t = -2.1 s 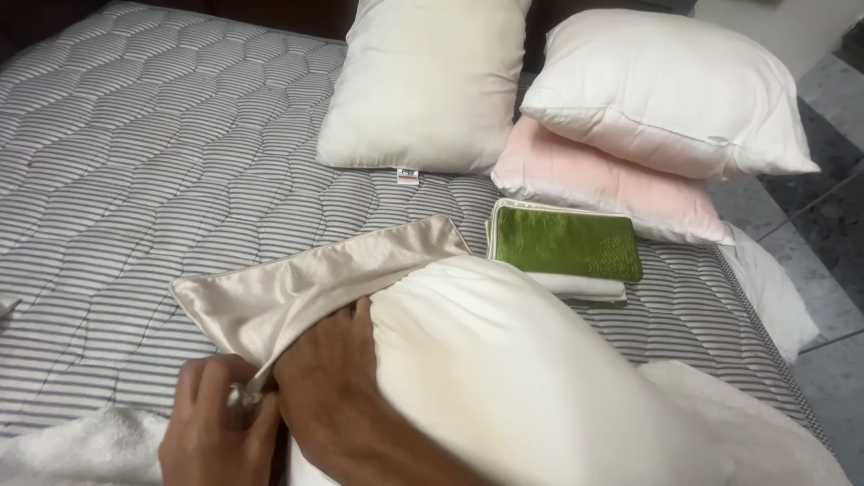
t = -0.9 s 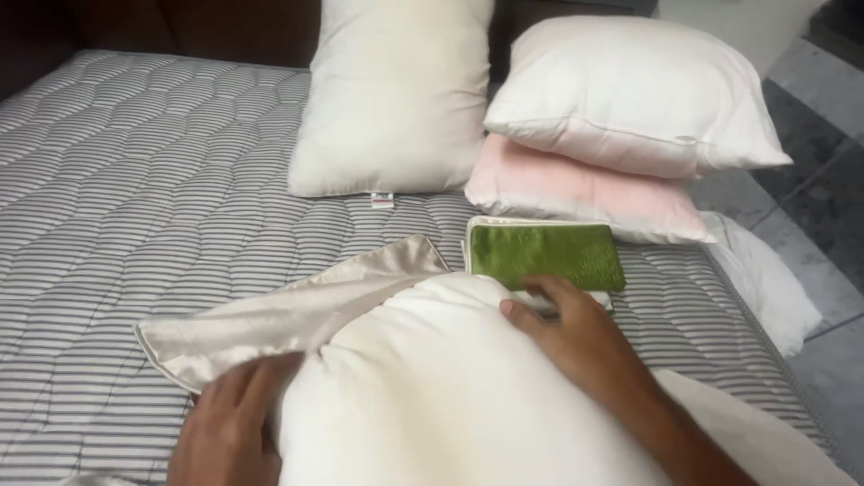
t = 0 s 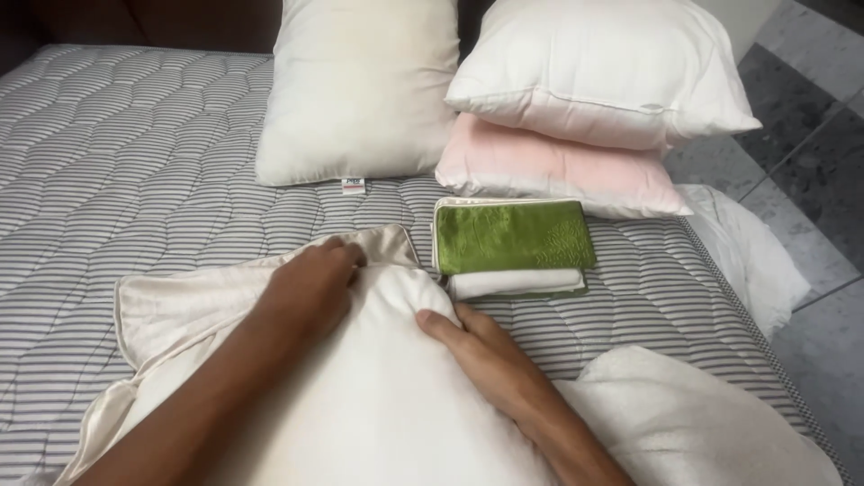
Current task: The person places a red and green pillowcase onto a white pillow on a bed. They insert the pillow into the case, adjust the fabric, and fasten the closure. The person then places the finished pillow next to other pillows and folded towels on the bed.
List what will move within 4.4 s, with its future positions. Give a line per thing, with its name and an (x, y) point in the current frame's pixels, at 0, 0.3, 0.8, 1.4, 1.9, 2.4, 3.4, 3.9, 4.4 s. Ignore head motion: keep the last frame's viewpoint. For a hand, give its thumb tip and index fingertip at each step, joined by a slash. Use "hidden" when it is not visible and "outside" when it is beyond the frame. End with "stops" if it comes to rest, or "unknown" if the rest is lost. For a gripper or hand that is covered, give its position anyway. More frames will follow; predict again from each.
white pillow: (365, 405) (374, 399) (343, 403) (264, 406) (317, 422) (224, 440) (318, 403) hidden hidden
cream satin pillowcase with red front: (250, 294) (253, 287) (264, 287) (271, 292) (271, 288) (262, 307) (203, 313) (218, 277) (244, 331)
left hand: (357, 274)/(356, 267) (401, 280)/(404, 275) (400, 275)/(395, 265) (409, 331)/(420, 312) (293, 338)/(280, 314) (116, 405)/(61, 402) (123, 419)/(93, 408) (130, 398)/(116, 368) (128, 472)/(94, 452)
right hand: (420, 316)/(432, 312) (423, 326)/(455, 317) (394, 340)/(405, 315) (391, 330)/(397, 311) (377, 336)/(415, 334) (346, 373)/(367, 342) (153, 396)/(172, 355) unknown

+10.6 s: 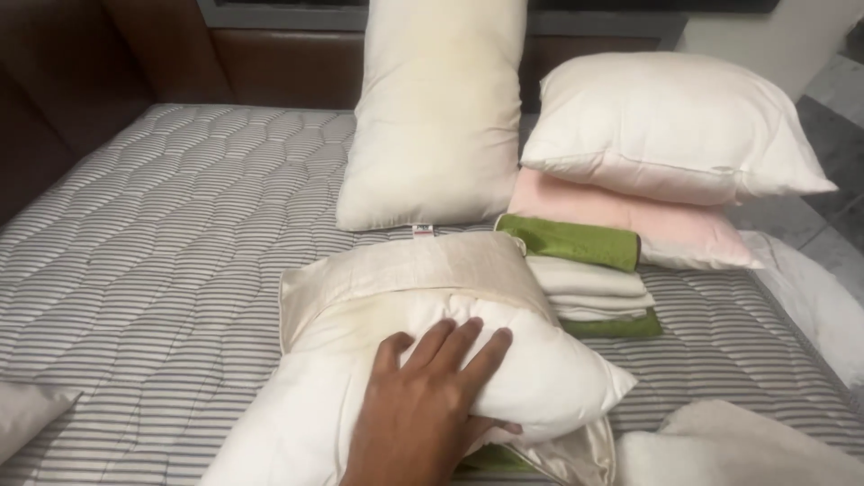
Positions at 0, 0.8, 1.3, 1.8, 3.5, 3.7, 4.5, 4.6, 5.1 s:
white pillow: (405, 385) (377, 366) (369, 380) (363, 377) (385, 381) (372, 377) (372, 385) (372, 391) (367, 338)
cream satin pillowcase with red front: (412, 273) (374, 250) (381, 261) (399, 274) hidden (390, 292) (382, 314) (375, 318) (369, 356)
left hand: (505, 439)/(504, 331) (441, 382)/(474, 312) (447, 400)/(481, 321) (426, 424)/(469, 348) unknown
right hand: (442, 485)/(437, 477) (466, 383)/(459, 381) (460, 458)/(445, 436) (496, 477)/(491, 453) (331, 443)/(272, 458) (334, 439)/(282, 448) (341, 422)/(306, 418) (399, 426)/(387, 435) (378, 404)/(387, 380)

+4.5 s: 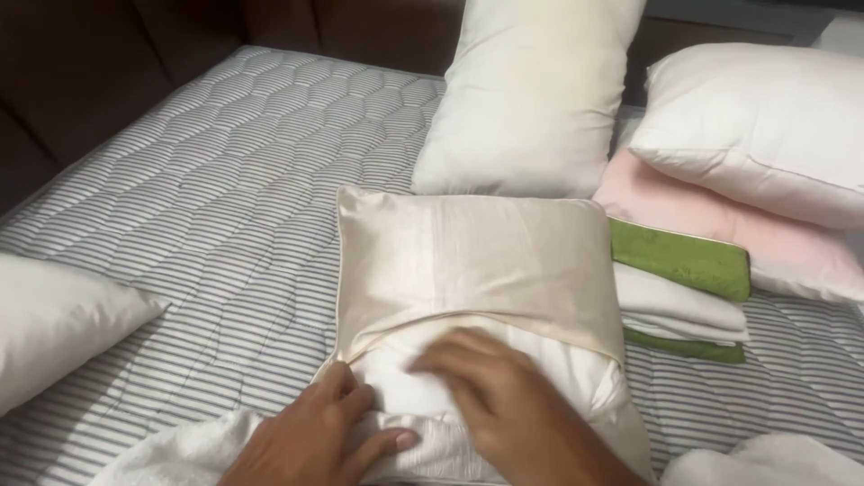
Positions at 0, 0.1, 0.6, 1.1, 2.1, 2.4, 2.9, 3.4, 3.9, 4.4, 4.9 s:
white pillow: (479, 358) (466, 364) (474, 312) (475, 289) (556, 357) (578, 376) (586, 405) (594, 416) (613, 372) (505, 355) (546, 380)
cream satin pillowcase with red front: (479, 290) (475, 293) (473, 329) (474, 328) (478, 328) (483, 339) (499, 346) (502, 350) (524, 330) (493, 326) (470, 332)
left hand: (403, 436)/(372, 405) (410, 422)/(378, 410) (436, 392)/(411, 357) (475, 371)/(445, 315) (551, 380)/(524, 347) (579, 380)/(528, 337) (570, 409)/(519, 358) (559, 409)/(542, 425) (580, 380)/(570, 337) (309, 334)/(300, 326) (330, 345)/(333, 360)
right hand: (447, 388)/(412, 377) (494, 402)/(478, 408) (486, 377)/(491, 355) (485, 347)/(486, 308) (552, 356)/(542, 334) (638, 374)/(657, 341) (648, 421)/(654, 391) (630, 451)/(630, 436) (682, 397)/(698, 375) (529, 372)/(523, 352) (389, 347)/(385, 331)

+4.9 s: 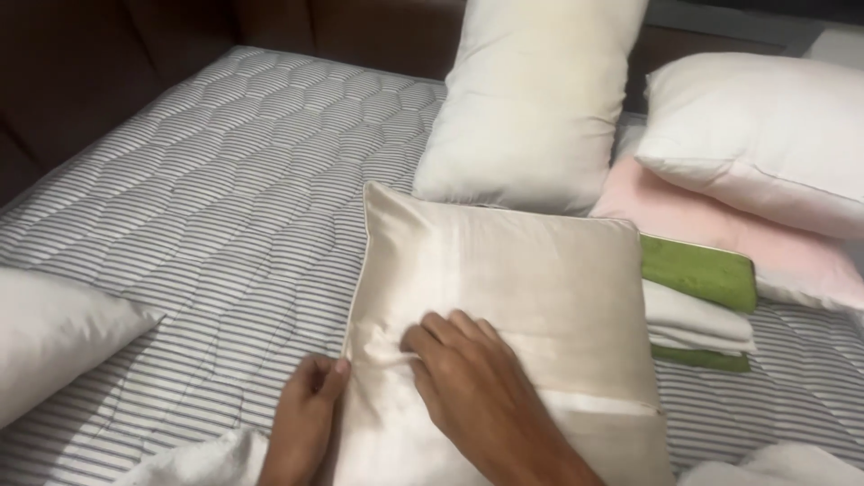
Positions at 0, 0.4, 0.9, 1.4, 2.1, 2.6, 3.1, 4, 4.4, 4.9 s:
white pillow: (574, 402) (569, 392) (540, 388) (533, 385) (531, 388) (525, 384) (536, 379) (536, 383) (541, 382) (549, 383)
left hand: (343, 361)/(345, 376) (339, 369)/(356, 378) (347, 352)/(346, 408) (363, 379)/(354, 394) (372, 388)/(369, 396) (355, 381)/(364, 389) (347, 380)/(360, 386) (339, 380)/(362, 383) (347, 383)/(365, 391) (341, 382)/(355, 388)
right hand: (416, 369)/(411, 353) (396, 393)/(408, 366) (372, 390)/(379, 357) (377, 417)/(376, 391) (379, 410)/(389, 410) (360, 382)/(388, 381) (359, 379)/(387, 374) (382, 369)/(368, 356) (377, 392)/(385, 377) (352, 396)/(395, 380)

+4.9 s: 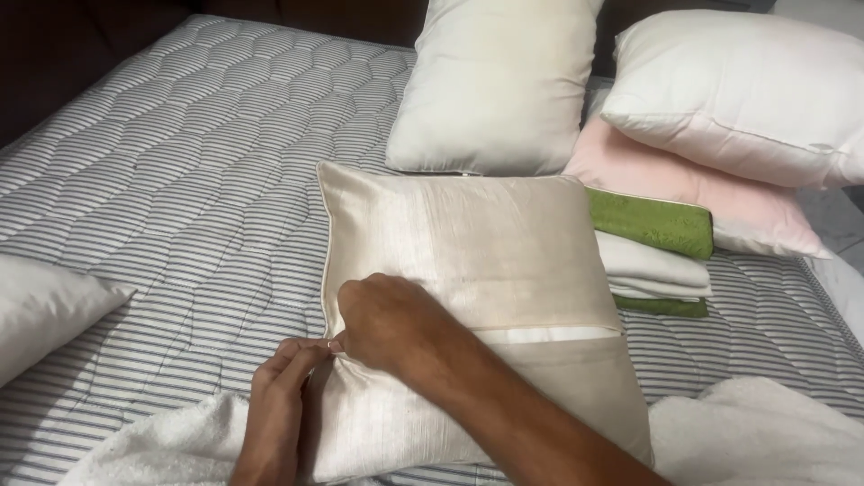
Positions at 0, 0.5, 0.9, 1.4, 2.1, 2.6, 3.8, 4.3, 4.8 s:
white pillow: (520, 335) (540, 332) (531, 329) (523, 336) (570, 332) hidden hidden hidden hidden
cream satin pillowcase with red front: (470, 317) (469, 316) (467, 313) (465, 320) (461, 317) (459, 314) (492, 313) stops
left hand: (319, 350)/(333, 355) (317, 345)/(334, 348) (318, 341)/(333, 344) (325, 339)/(333, 366) (311, 336)/(324, 359) (293, 325)/(309, 338) (482, 330)/(466, 309) (575, 363)/(570, 352) (581, 366)/(582, 358)
right hand: (329, 358)/(371, 341) (337, 333)/(355, 329) (319, 343)/(359, 331) (327, 344)/(355, 323) (373, 340)/(397, 324) (444, 327)/(454, 329) (598, 337)/(592, 342) (600, 348)/(602, 352) (613, 345)/(603, 350)

